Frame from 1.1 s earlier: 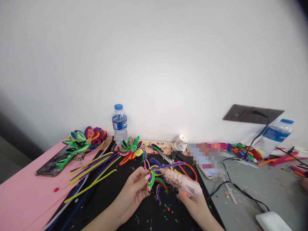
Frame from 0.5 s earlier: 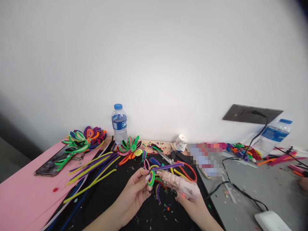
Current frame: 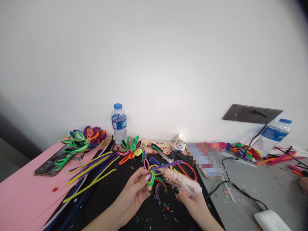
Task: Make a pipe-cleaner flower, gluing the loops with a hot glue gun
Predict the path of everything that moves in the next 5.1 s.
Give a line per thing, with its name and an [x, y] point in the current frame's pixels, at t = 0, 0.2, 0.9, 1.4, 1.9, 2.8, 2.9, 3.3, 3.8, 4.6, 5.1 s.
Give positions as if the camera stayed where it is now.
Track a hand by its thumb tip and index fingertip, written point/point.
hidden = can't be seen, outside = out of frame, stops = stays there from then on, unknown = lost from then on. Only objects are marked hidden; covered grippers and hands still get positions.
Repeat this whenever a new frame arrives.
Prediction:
pink hot glue gun: [184, 182] [185, 182] [198, 178] [227, 171] [232, 178] stops
green, yellow and purple pipe-cleaner loop: [152, 177] [152, 177] [147, 170] [147, 172] [153, 181] [149, 172] [149, 172] [148, 171] [148, 171] [150, 172] [150, 173]
left hand: [149, 177]/[147, 173] [149, 176]/[147, 173] [146, 172]/[143, 168] [146, 173]/[143, 170] [151, 178]/[147, 179] [146, 171]/[144, 169] [146, 171]/[144, 166] [145, 170]/[144, 165] [146, 171]/[145, 165] [148, 173]/[147, 166] [148, 174]/[147, 165]
right hand: [175, 187]/[172, 185] [176, 187]/[172, 179] [187, 180]/[181, 175] [227, 175]/[227, 173] [215, 178]/[210, 165] [175, 178]/[167, 177] [174, 179]/[166, 178] [171, 183]/[162, 179] [167, 187]/[159, 184] [165, 189]/[156, 188] [164, 192]/[156, 191]

